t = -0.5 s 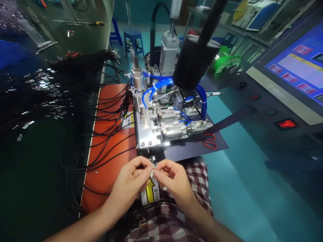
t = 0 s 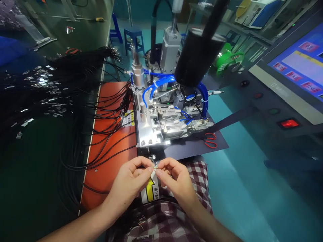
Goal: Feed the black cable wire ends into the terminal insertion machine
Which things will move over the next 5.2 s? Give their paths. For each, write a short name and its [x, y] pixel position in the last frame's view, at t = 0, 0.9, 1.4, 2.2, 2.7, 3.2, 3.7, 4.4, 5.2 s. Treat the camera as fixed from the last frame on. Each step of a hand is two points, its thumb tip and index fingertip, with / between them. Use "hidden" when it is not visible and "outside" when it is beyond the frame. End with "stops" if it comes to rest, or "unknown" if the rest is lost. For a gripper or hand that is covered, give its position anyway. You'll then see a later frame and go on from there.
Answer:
black cable with stripped wire ends: [154, 168] [154, 168] [154, 167] [154, 158] stops
left hand: [155, 167]/[153, 170] [157, 166]/[152, 171] [157, 165]/[153, 172] [147, 163]/[154, 160] [144, 164]/[154, 157] [146, 165]/[154, 156] [144, 166]/[154, 157] stops
right hand: [156, 171]/[158, 172] [156, 168]/[159, 171] [157, 168]/[156, 165] [159, 155]/[161, 161] [157, 153]/[158, 159] [157, 154]/[158, 160] [157, 154]/[159, 160] [157, 154]/[159, 159] [159, 157]/[158, 162]

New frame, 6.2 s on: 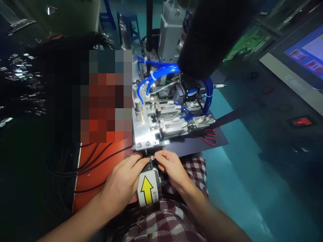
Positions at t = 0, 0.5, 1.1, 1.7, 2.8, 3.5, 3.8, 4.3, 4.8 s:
black cable with stripped wire ends: [151, 159] [150, 159] [150, 158] [150, 158] [139, 161] [126, 147] stops
black cable with stripped wire ends: hidden hidden hidden hidden hidden hidden hidden [148, 180] [158, 177]
left hand: [141, 168]/[150, 161] [140, 168]/[148, 161] [136, 173]/[147, 160] [142, 170]/[150, 160] [116, 191]/[116, 170] [103, 228]/[112, 224] [90, 238]/[97, 241] [137, 192]/[145, 173] [160, 178]/[157, 182]
right hand: [156, 152]/[156, 159] [154, 153]/[156, 158] [154, 153]/[156, 160] [156, 152]/[156, 160] [160, 154]/[156, 162] [175, 162]/[172, 167] [178, 164]/[175, 169] [156, 177]/[156, 174] [171, 171]/[167, 172]

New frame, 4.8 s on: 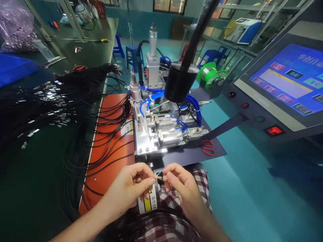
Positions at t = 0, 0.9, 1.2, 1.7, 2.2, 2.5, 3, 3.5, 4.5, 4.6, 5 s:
black cable with stripped wire ends: [155, 177] [153, 175] [153, 175] [153, 174] [152, 172] [151, 175] [154, 179] [153, 177] [152, 175] [153, 175] [154, 180]
left hand: [157, 178]/[154, 182] [154, 175]/[151, 179] [153, 176]/[151, 178] [154, 174]/[150, 177] [154, 171]/[154, 171] [152, 169]/[149, 175] [156, 179]/[155, 182] [155, 177]/[153, 182] [155, 176]/[155, 180] [155, 176]/[154, 180] [157, 180]/[154, 184]
right hand: [166, 172]/[164, 174] [156, 177]/[158, 183] [155, 178]/[156, 185] [156, 173]/[156, 182] [153, 176]/[155, 183] [151, 179]/[154, 186] [161, 172]/[158, 172] [155, 167]/[159, 175] [155, 176]/[159, 177] [155, 177]/[158, 178] [156, 173]/[159, 181]

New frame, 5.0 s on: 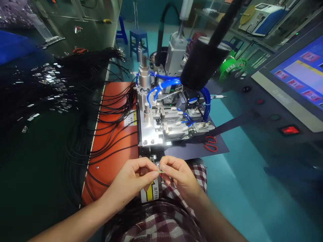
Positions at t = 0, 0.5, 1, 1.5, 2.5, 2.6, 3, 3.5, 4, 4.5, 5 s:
black cable with stripped wire ends: [159, 172] [160, 174] [159, 172] [156, 167] [156, 167] [157, 167] [156, 167] [156, 167] [156, 167] [156, 167] [157, 164]
left hand: [162, 172]/[159, 176] [162, 175]/[160, 178] [161, 171]/[157, 178] [158, 167]/[155, 173] [158, 167]/[154, 174] [159, 167]/[155, 174] [159, 166]/[155, 173] [157, 167]/[155, 173] [158, 167]/[155, 173] [157, 166]/[156, 172] [155, 166]/[157, 169]
right hand: [161, 165]/[163, 173] [162, 167]/[165, 174] [161, 167]/[163, 173] [158, 166]/[158, 167] [160, 163]/[160, 167] [160, 163]/[159, 165] [157, 167]/[158, 167] [157, 168]/[159, 170] [158, 167]/[160, 169] [158, 167]/[159, 169] [160, 162]/[162, 168]

